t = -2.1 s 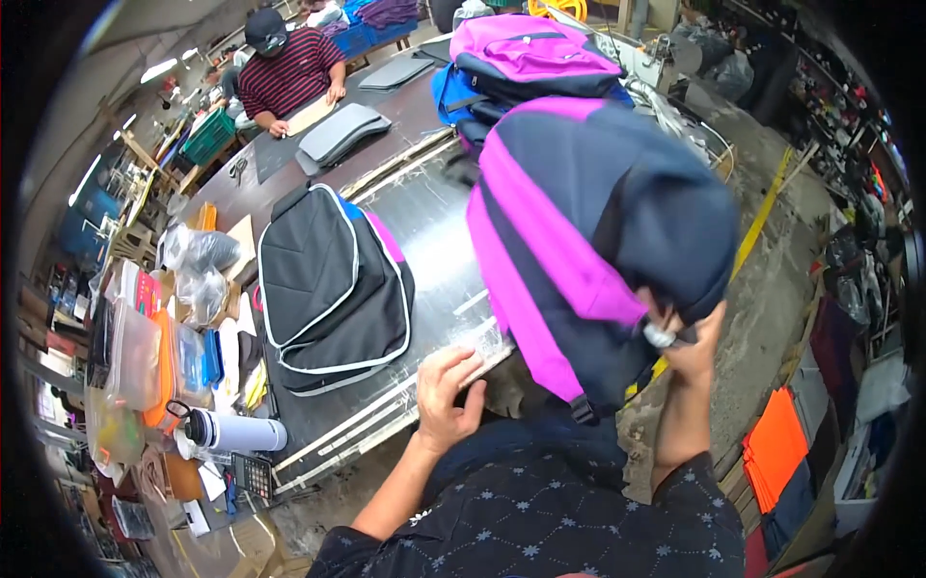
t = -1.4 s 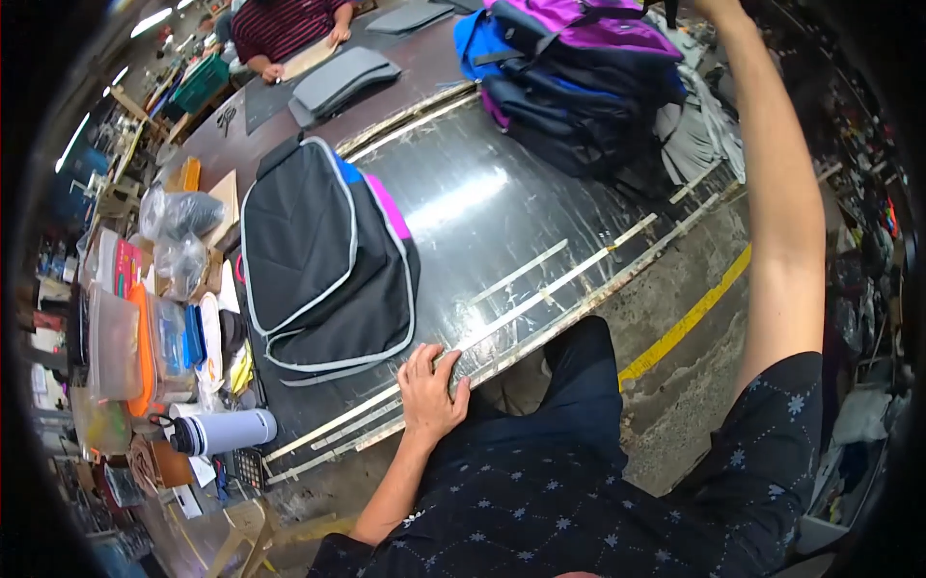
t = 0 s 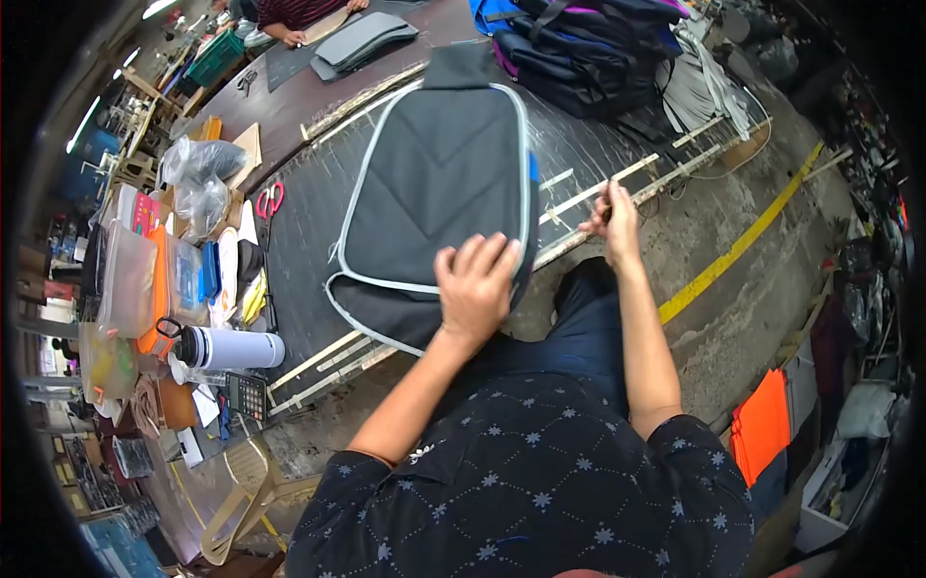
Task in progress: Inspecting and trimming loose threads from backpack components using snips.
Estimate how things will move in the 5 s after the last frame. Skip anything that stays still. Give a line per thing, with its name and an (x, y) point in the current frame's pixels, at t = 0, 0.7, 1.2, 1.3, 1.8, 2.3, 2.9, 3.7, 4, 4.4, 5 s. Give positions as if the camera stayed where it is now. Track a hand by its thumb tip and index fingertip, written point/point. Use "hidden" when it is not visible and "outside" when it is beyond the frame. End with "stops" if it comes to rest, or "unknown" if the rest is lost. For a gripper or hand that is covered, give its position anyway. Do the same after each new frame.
inside-out black and blue backpack with gray binding: (438, 185) (596, 181) (510, 182) (490, 205) (494, 201) (490, 200) (492, 206) stops
inside-out black and magenta backpack with gray binding: (388, 309) (419, 231) (354, 174) stops
small thread snips: (606, 205) (635, 189) (663, 174) (620, 199) (607, 272) (603, 261) (604, 264) (600, 278) (596, 279) stops
left hand: (503, 272)/(513, 245) (501, 282)/(506, 242) (301, 153)/(294, 138) (319, 175)/(318, 160) (545, 261)/(550, 253) (538, 275)/(543, 263) (571, 273)/(564, 260) (557, 261)/(556, 265) (557, 264)/(558, 267) (559, 273)/(559, 274) (562, 271)/(563, 263)
right hand: (611, 182)/(597, 191) (733, 74)/(753, 96) (608, 163)/(634, 173) (590, 190)/(611, 207) (582, 266)/(590, 277) (574, 263)/(569, 262) (581, 263)/(573, 268) (584, 269)/(591, 258) (590, 282)/(601, 266) (585, 285)/(595, 271) (572, 274)/(570, 276)

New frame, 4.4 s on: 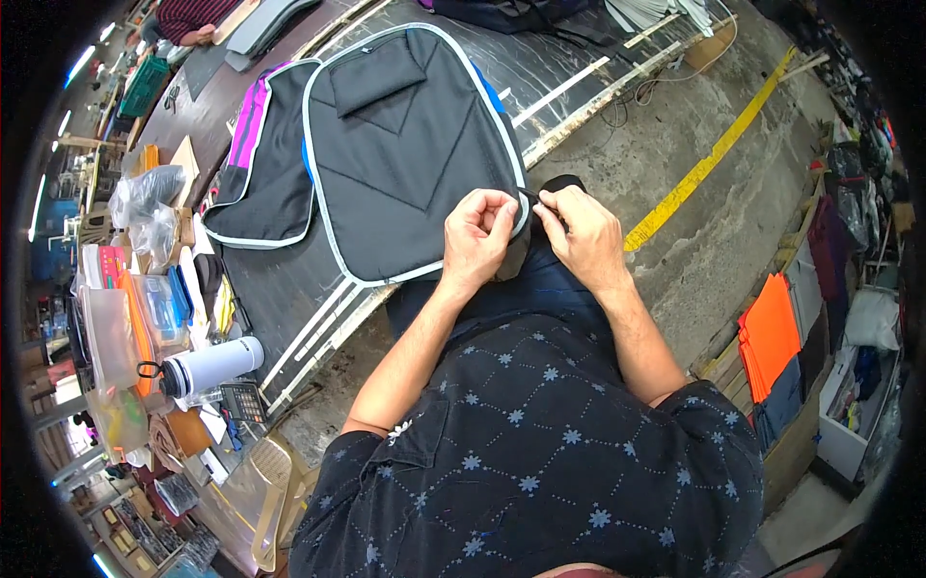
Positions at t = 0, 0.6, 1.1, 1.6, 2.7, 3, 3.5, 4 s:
small thread snips: (541, 201) (547, 202) (562, 206) (547, 216) (551, 218) (544, 222) (542, 218) (542, 183)
right hand: (539, 211)/(547, 194) (526, 202)/(525, 203) (548, 206)/(557, 188) (540, 221)/(545, 199) (542, 222)/(551, 199) (539, 229)/(543, 207) (538, 224)/(542, 202) (527, 183)/(524, 195)

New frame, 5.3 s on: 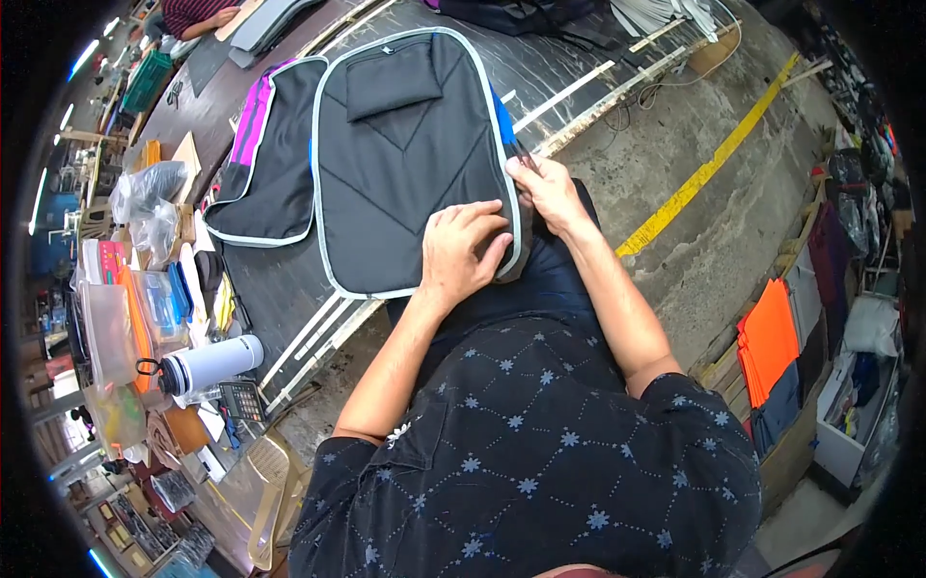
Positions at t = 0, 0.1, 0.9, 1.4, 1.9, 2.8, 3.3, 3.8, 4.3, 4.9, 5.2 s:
inside-out black and blue backpack with gray binding: (414, 162) (412, 166) (415, 169) (415, 169) (415, 171) (416, 170) (416, 170) (417, 170) (418, 171) (428, 143) (431, 140)
small thread snips: (527, 160) (529, 170) (536, 179) (517, 177) (546, 176) (526, 183) (517, 188) (513, 191) (556, 189) (567, 142) (572, 142)
left hand: (503, 239)/(500, 220) (495, 211)/(490, 190) (489, 176)/(488, 177) (496, 181)/(493, 183) (491, 183)/(489, 182) (492, 183)/(489, 185) (493, 186)/(488, 187) (494, 184)/(490, 186) (357, 220)/(369, 230) (389, 227)/(379, 215) (471, 207)/(463, 181)
right hand: (508, 160)/(513, 174) (512, 172)/(516, 186) (522, 180)/(530, 173) (518, 187)/(521, 171) (527, 175)/(533, 164) (513, 185)/(516, 181) (517, 198)/(520, 182) (517, 199)/(519, 187) (531, 184)/(550, 176) (531, 146)/(557, 149) (539, 145)/(564, 150)

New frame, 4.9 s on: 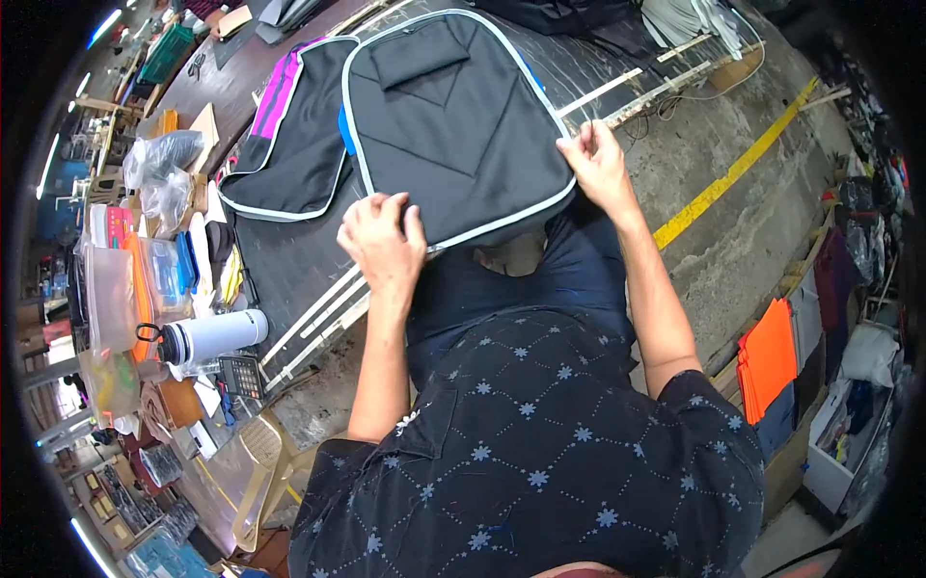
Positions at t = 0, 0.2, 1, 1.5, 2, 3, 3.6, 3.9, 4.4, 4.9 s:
inside-out black and blue backpack with gray binding: (456, 130) (458, 128) (460, 131) (397, 114) (423, 123) stops
small thread snips: (592, 142) (596, 142) (594, 199) (626, 141) (576, 151) (550, 169) (552, 170) (551, 172) (554, 180) (533, 191)
left hand: (410, 210)/(401, 197) (494, 197)/(488, 170) (354, 173)/(353, 198) (337, 188)/(330, 171) (376, 185)/(339, 169) (505, 171)/(503, 163) (503, 165)/(500, 164) (504, 176)/(502, 164) (501, 173)/(499, 171) (503, 178)/(501, 178)
right hand: (557, 142)/(581, 148) (564, 143)/(587, 150) (564, 186)/(586, 214) (598, 123)/(600, 147) (547, 147)/(556, 164) (523, 163)/(520, 168) (523, 164)/(521, 168) (524, 166)/(521, 170) (527, 173)/(536, 165) (524, 193)/(534, 177)

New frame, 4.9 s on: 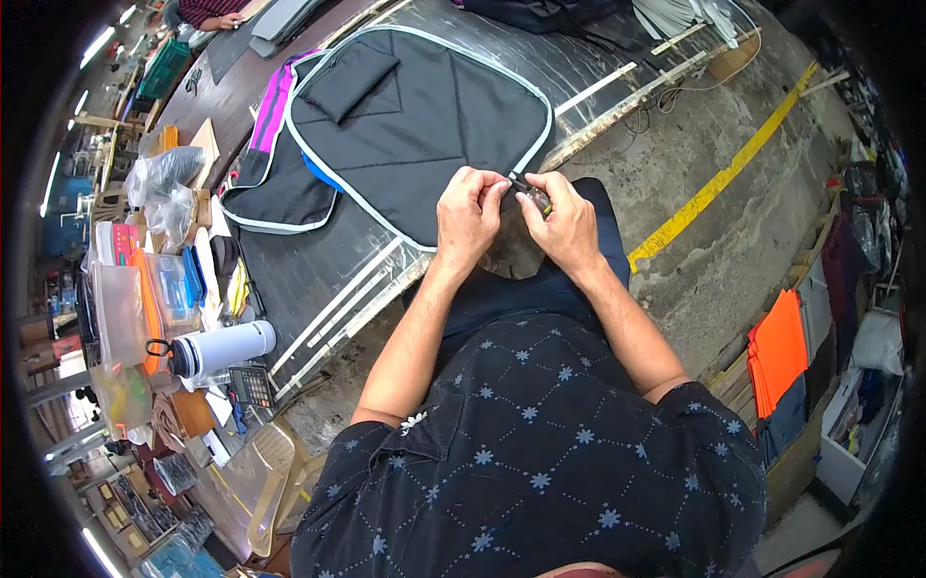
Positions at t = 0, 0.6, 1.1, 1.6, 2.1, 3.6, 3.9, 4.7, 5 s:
inside-out black and blue backpack with gray binding: (420, 129) (419, 130) (420, 132) (420, 132) (419, 118) (401, 140) stops
small thread snips: (531, 194) (526, 193) (549, 198) (553, 202) (542, 145) (561, 156) (567, 170) (551, 178) (556, 180)
left hand: (500, 183)/(498, 182) (500, 183)/(497, 182) (472, 159)/(470, 155) (323, 171)/(326, 185) (494, 193)/(481, 167) (467, 200)/(473, 235) (506, 205)/(510, 227) (514, 183)/(529, 180) (515, 183)/(530, 179)
right hand: (522, 196)/(531, 179) (522, 195)/(527, 185) (526, 193)/(542, 174) (528, 190)/(538, 207) (514, 139)/(520, 149) (540, 150)/(544, 168) (550, 165)/(536, 175) (542, 184)/(550, 167) (548, 185)/(553, 168)

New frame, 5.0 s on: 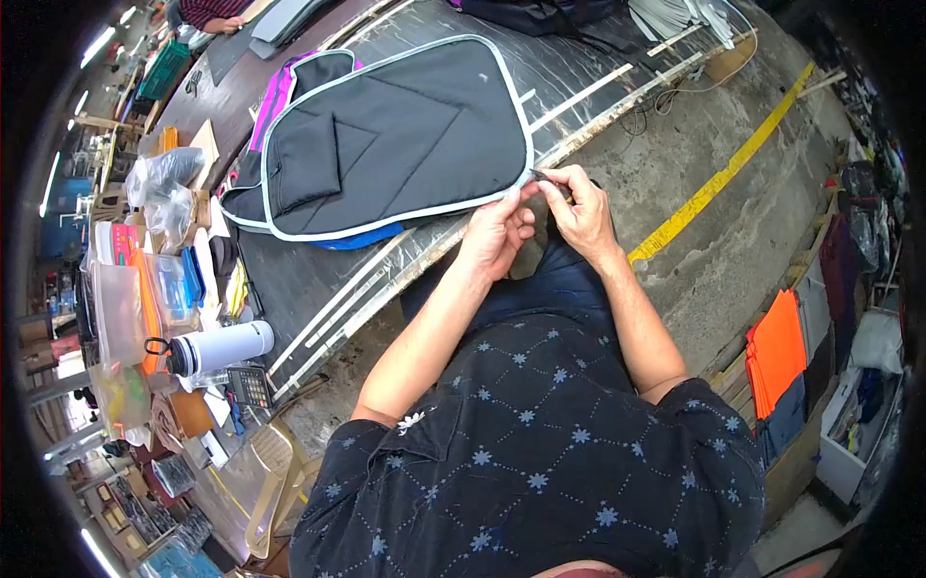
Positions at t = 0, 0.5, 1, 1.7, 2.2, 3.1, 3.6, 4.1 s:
small thread snips: (551, 181) (566, 197) (548, 200) (540, 198) (553, 139) (531, 156) (534, 159) (538, 162)
left hand: (510, 184)/(526, 180) (494, 185)/(496, 177) (496, 222)/(491, 215) (377, 179)/(370, 194) (283, 198)/(287, 218) (481, 149)/(481, 140) (493, 155)/(487, 152) (487, 158)/(483, 138)
right hand: (544, 185)/(549, 169) (543, 187)/(548, 183) (523, 190)/(523, 208) (517, 190)/(514, 198) (519, 141)/(525, 152) (506, 150)/(502, 153) (508, 154)/(504, 155) (510, 157)/(507, 158)

